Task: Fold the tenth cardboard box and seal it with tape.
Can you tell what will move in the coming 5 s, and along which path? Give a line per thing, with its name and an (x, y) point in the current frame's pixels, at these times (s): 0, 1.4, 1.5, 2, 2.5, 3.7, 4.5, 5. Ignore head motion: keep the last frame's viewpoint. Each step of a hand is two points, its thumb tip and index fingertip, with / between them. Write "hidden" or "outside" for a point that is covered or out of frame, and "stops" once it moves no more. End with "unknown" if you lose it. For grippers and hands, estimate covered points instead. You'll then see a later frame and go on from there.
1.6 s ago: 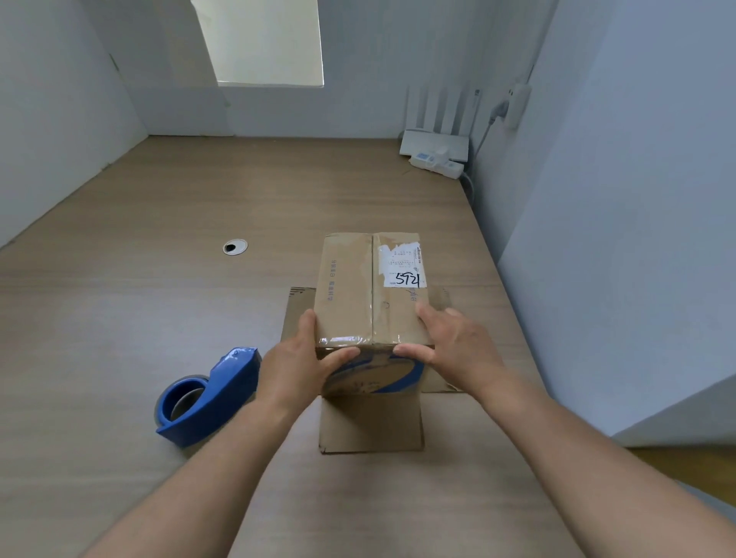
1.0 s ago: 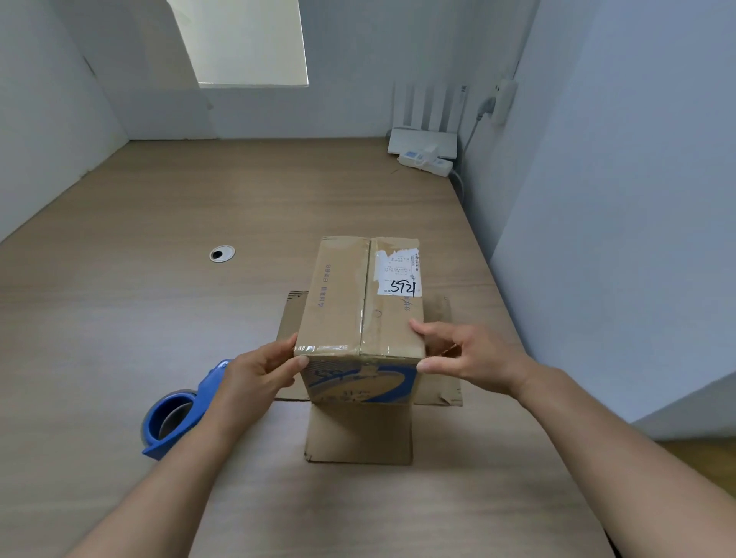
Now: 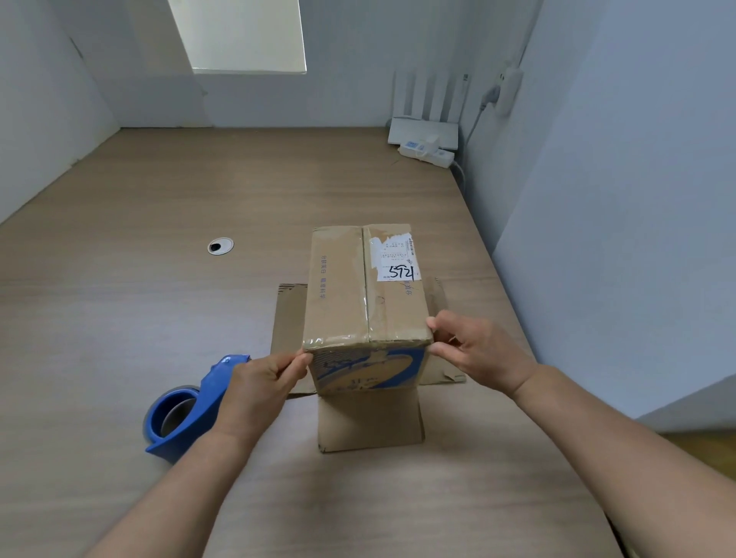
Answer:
brown cardboard box with blue print and white label: (366, 311) (367, 298) (367, 299) (387, 301) (397, 277) (403, 268) (382, 306) (378, 314)
left hand: (303, 355)/(307, 357) (311, 341)/(309, 355) (311, 343)/(312, 348) (345, 307)/(325, 298) (341, 243)/(329, 255) (346, 238)/(321, 222) (371, 354)/(319, 304) (352, 353)/(309, 311)
right hand: (426, 343)/(429, 334) (413, 328)/(430, 326) (406, 328)/(426, 321) (441, 288)/(476, 263) (448, 280)/(480, 246) (408, 267)/(459, 258) (393, 354)/(439, 280) (390, 343)/(430, 272)

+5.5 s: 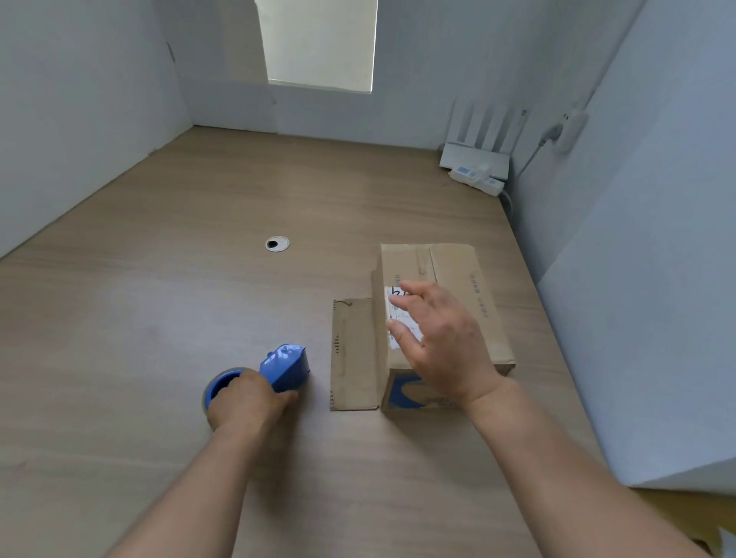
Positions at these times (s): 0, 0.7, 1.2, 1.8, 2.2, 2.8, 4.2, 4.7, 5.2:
blue tape dispenser: (260, 377) (386, 348) (385, 343) (316, 366) (344, 384) (329, 387) (271, 397) stops
left hand: (287, 389)/(258, 393) (374, 381)/(373, 347) (379, 367)/(362, 348) (330, 382)/(299, 367) (356, 393)/(336, 380) (348, 392)/(319, 384) (425, 334)/(373, 326) (435, 349)/(380, 333) (393, 349)/(384, 310)
right hand: (392, 319)/(393, 303) (431, 318)/(432, 315) (511, 316)/(515, 327) (517, 357)/(515, 366) (524, 352)/(528, 347) (496, 333)/(506, 349) (440, 334)/(502, 336) (455, 357)/(498, 344) (495, 356)/(497, 363)

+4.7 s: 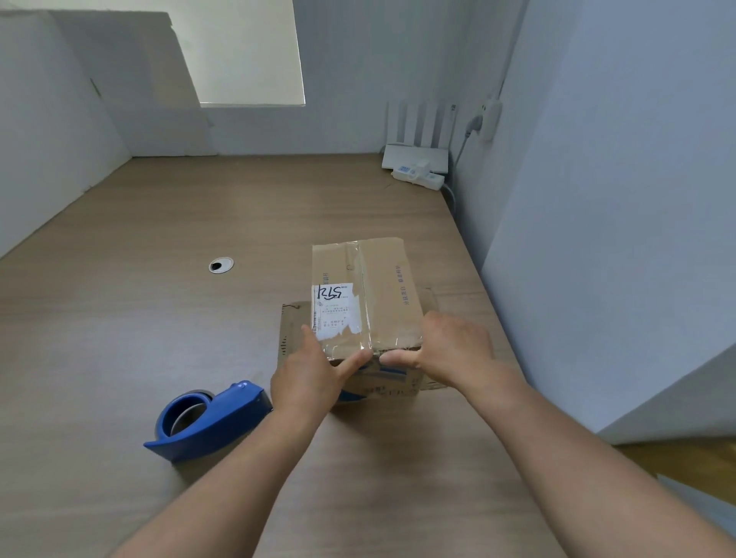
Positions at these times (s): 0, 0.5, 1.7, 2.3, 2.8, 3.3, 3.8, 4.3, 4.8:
brown cardboard box with blue print and white label: (366, 316) (364, 320) (368, 314) (361, 300) (361, 295) (365, 301) (363, 296) (362, 296) (368, 190)
left hand: (363, 346)/(312, 339) (322, 352)/(313, 315) (311, 341)/(310, 328) (342, 317)/(319, 330) (353, 320)/(309, 321) (323, 334)/(314, 322) (312, 341)/(314, 327) (312, 249)/(318, 263) (314, 197)/(325, 208)
right hand: (381, 351)/(425, 332) (422, 344)/(427, 350) (421, 350)/(435, 360) (358, 311)/(419, 310) (371, 322)/(420, 310) (407, 325)/(424, 323) (412, 328)/(426, 330) (392, 247)/(390, 279) (436, 233)/(421, 215)

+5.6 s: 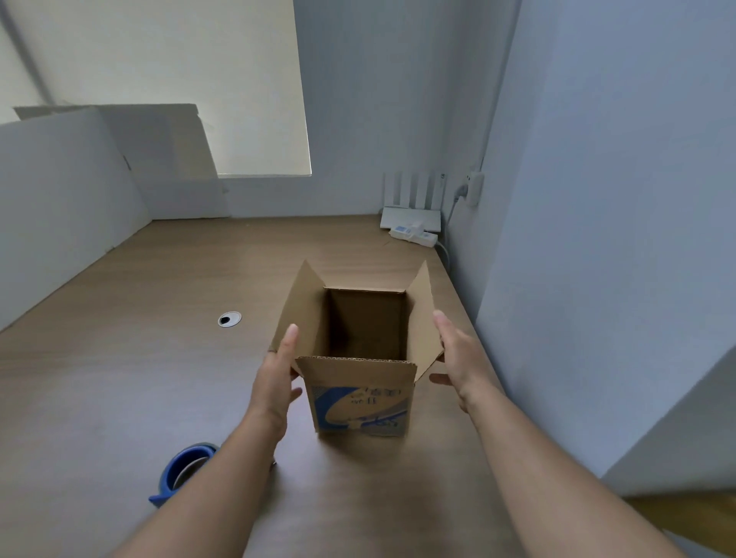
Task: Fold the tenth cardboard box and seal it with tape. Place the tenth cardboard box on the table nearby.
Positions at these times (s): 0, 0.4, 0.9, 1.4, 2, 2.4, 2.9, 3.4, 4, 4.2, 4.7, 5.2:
brown cardboard box with blue print and white label: (362, 360) (356, 362) (352, 326) (87, 542) hidden hidden hidden hidden hidden hidden hidden hidden
left hand: (296, 327)/(297, 332) (319, 350)/(315, 338) (282, 321)/(287, 334) outside unknown
right hand: (434, 316)/(425, 335) (425, 347)/(430, 325) (424, 290)/(428, 305) (215, 367)/(231, 385) outside outside unknown

